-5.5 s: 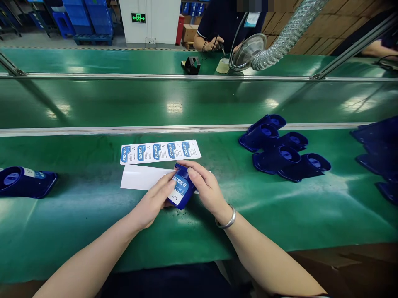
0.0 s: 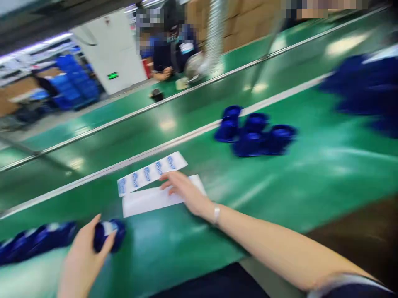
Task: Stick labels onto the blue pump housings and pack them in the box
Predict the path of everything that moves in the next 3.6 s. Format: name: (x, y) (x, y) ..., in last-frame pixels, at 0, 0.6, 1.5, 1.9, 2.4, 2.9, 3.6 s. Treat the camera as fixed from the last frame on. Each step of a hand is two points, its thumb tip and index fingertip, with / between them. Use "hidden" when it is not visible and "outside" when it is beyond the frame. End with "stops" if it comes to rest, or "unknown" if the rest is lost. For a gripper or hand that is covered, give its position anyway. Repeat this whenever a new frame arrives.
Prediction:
blue pump housing: (109, 235) (68, 241) (47, 246) (47, 246) (47, 246) (47, 246) hidden
white label backing strip: (160, 199) (160, 199) (155, 204) (152, 208) (79, 205) (77, 206) hidden
blue and white product label: (188, 186) (188, 186) (183, 202) (194, 156) (181, 164) (182, 159) (218, 121)
left hand: (114, 232)/(102, 217) (67, 229)/(50, 227) (187, 214)/(175, 184) (164, 207)/(163, 187) (103, 197)/(97, 186) (149, 191)/(142, 173) unknown
right hand: (167, 176)/(161, 179) (169, 180)/(165, 179) (179, 189)/(184, 192) (200, 145)/(201, 150) (187, 153)/(189, 158) (189, 151)/(190, 155) (228, 123)/(228, 123)

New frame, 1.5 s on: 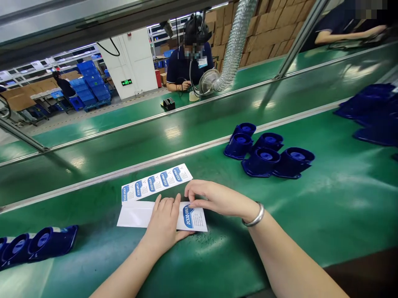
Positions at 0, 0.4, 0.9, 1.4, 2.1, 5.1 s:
white label backing strip: (162, 215) (158, 219) (85, 204) (84, 205) hidden hidden
blue and white product label: (193, 218) (209, 170) (195, 177) (196, 172) (237, 136) (175, 196)
left hand: (194, 230)/(183, 196) (169, 219)/(171, 197) (108, 199)/(104, 187) (155, 199)/(149, 180) unknown
right hand: (190, 204)/(195, 207) (218, 160)/(218, 165) (203, 167)/(203, 172) (205, 165)/(204, 169) (248, 139)/(247, 139) (181, 198)/(178, 183)

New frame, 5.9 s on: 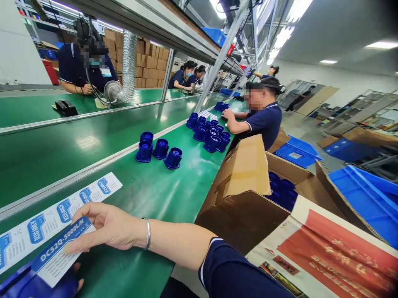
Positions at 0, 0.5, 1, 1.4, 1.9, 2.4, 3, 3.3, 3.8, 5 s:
blue and white product label: (62, 251) (67, 271) (67, 281) (69, 281) (68, 282) (68, 283) (68, 282) (69, 280) (75, 276) (65, 276)
right hand: (68, 257)/(72, 225) (61, 271)/(78, 254) (53, 297)/(74, 269) (54, 296)/(76, 269) outside/(76, 271) (53, 297)/(76, 270) (52, 297)/(76, 271) (53, 297)/(76, 270) (53, 296)/(77, 269) (54, 279)/(67, 269)

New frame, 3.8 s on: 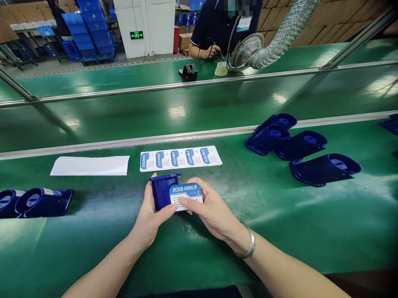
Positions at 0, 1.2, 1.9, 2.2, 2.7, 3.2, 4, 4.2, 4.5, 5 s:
blue pump housing: (165, 192) (163, 190) (165, 195) (171, 200) (167, 193) (179, 204) (183, 203) (179, 201) (179, 209) (176, 210)
blue and white product label: (186, 196) (182, 191) (181, 200) (177, 206) (168, 198) (174, 207) (177, 205) (173, 205) (171, 215) (171, 217)
left hand: (175, 201)/(157, 175) (174, 204)/(157, 174) (169, 200)/(165, 183) (167, 205)/(168, 190) (158, 191)/(171, 185) (167, 191)/(195, 208) (191, 228)/(182, 191) (169, 193)/(177, 187) (168, 192)/(174, 191) (168, 193)/(173, 191)
right hand: (180, 198)/(187, 193) (185, 189)/(185, 189) (192, 187)/(202, 204) (188, 191)/(199, 209) (193, 182)/(190, 183) (199, 181)/(179, 172) (197, 183)/(191, 168) (193, 193)/(187, 171) (196, 217)/(180, 183) (194, 215)/(178, 186)

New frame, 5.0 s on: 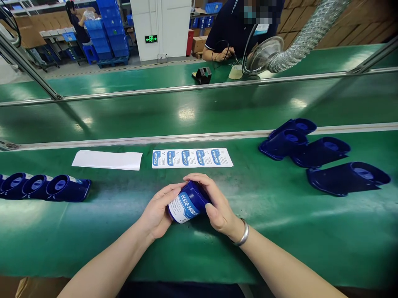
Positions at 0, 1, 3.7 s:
blue pump housing: (188, 202) (187, 201) (193, 185)
blue and white product label: (183, 208) (181, 207) (188, 190)
right hand: (206, 206)/(191, 180) (199, 203)/(189, 180) (193, 182)/(193, 165)

